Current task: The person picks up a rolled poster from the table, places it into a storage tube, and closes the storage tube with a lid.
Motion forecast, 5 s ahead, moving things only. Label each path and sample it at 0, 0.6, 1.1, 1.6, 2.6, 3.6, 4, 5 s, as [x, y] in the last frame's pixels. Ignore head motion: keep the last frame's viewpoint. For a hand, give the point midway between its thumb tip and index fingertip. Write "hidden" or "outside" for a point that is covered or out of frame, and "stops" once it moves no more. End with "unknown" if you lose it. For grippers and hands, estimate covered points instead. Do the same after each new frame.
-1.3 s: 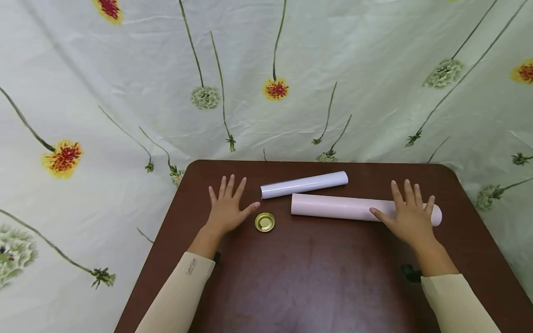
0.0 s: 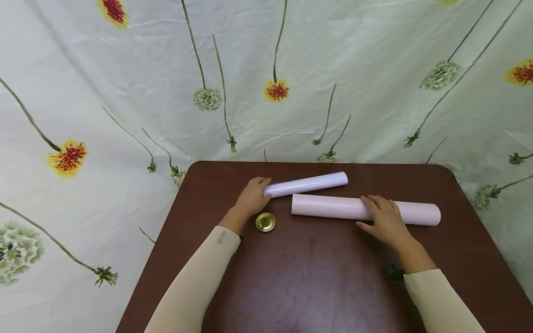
rolled white poster: [304, 185] [304, 185] [305, 185] [300, 187] [288, 180] [282, 169] [280, 169] [280, 179]
pink storage tube: [365, 209] [366, 210] [368, 214] [369, 218] [371, 219] [384, 207] [396, 206] [404, 207]
left hand: [260, 186] [268, 185] [269, 188] [266, 191] [250, 187] [242, 180] [239, 179] [236, 183]
right hand: [349, 210] [350, 209] [348, 212] [346, 216] [346, 216] [365, 206] [375, 205] [382, 205]

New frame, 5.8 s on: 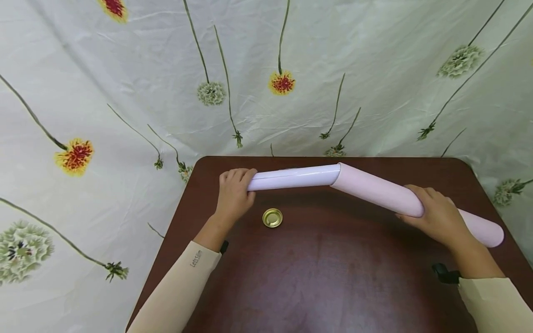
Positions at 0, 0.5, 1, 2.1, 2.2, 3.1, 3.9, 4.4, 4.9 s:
rolled white poster: [287, 179] [287, 180] [286, 181] [287, 184] [287, 184] [287, 184] [289, 185] [292, 187] [293, 188]
right hand: [391, 202] [389, 204] [387, 204] [385, 205] [384, 205] [385, 205] [384, 205] [382, 205] [379, 205]

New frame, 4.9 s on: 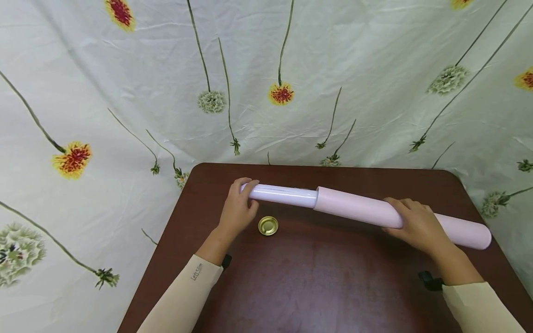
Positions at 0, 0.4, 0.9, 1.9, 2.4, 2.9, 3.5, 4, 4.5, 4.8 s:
pink storage tube: [401, 217] [399, 218] [395, 219] [389, 220] [386, 220] [383, 221] [381, 222] [378, 222] stops
left hand: [245, 190] [247, 192] [249, 193] [253, 196] [253, 197] [254, 198] [256, 200] stops
right hand: [374, 215] [372, 215] [370, 217] [365, 217] [361, 217] [358, 219] [357, 220] stops

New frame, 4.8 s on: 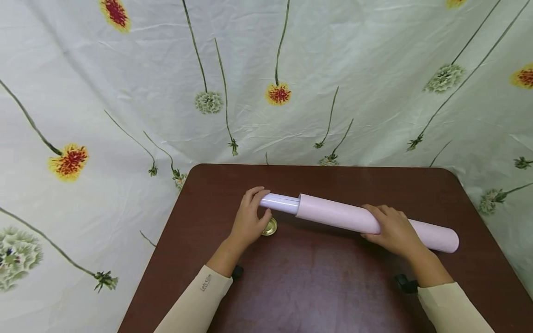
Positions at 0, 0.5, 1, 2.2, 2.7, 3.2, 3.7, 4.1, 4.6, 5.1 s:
pink storage tube: [376, 222] [376, 223] [375, 223] [369, 223] [367, 223] [365, 223] stops
left hand: [259, 200] [262, 199] [261, 199] [266, 202] [272, 204] [274, 204] [278, 209] [279, 211] [280, 213] [272, 214]
right hand: [352, 220] [352, 221] [351, 221] [345, 221] [343, 221] stops

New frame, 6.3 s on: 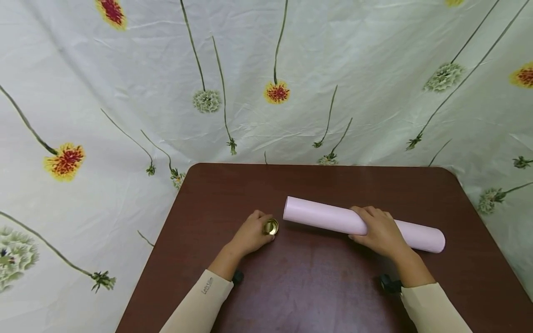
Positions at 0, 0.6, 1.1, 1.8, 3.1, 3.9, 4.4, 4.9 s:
pink storage tube: [363, 224] [363, 223] [360, 224] [359, 225] [350, 224] [349, 226] [348, 222] [347, 220]
round gold lid: [271, 227] [272, 211] [276, 209] [279, 212] [271, 212] [271, 212] [269, 207] [267, 207]
left hand: [263, 226] [264, 207] [267, 204] [270, 207] [277, 205] [277, 207] [271, 205] [266, 206]
right hand: [339, 222] [339, 221] [338, 222] [336, 224] [327, 224] [325, 224] [326, 221] [332, 219]

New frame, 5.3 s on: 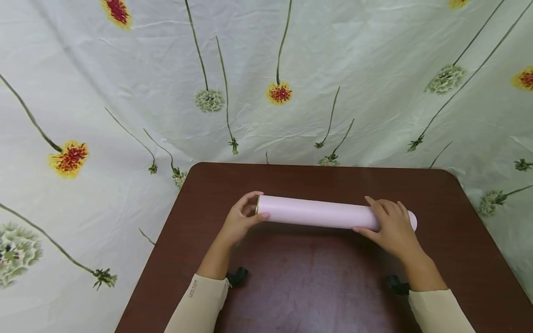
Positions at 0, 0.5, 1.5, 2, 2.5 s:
pink storage tube: [336, 216] [322, 210] [317, 215] stops
round gold lid: [257, 206] [246, 206] hidden hidden hidden
left hand: [256, 204] [243, 204] stops
right hand: [350, 214] [370, 208] [366, 211] [362, 212] [362, 213]

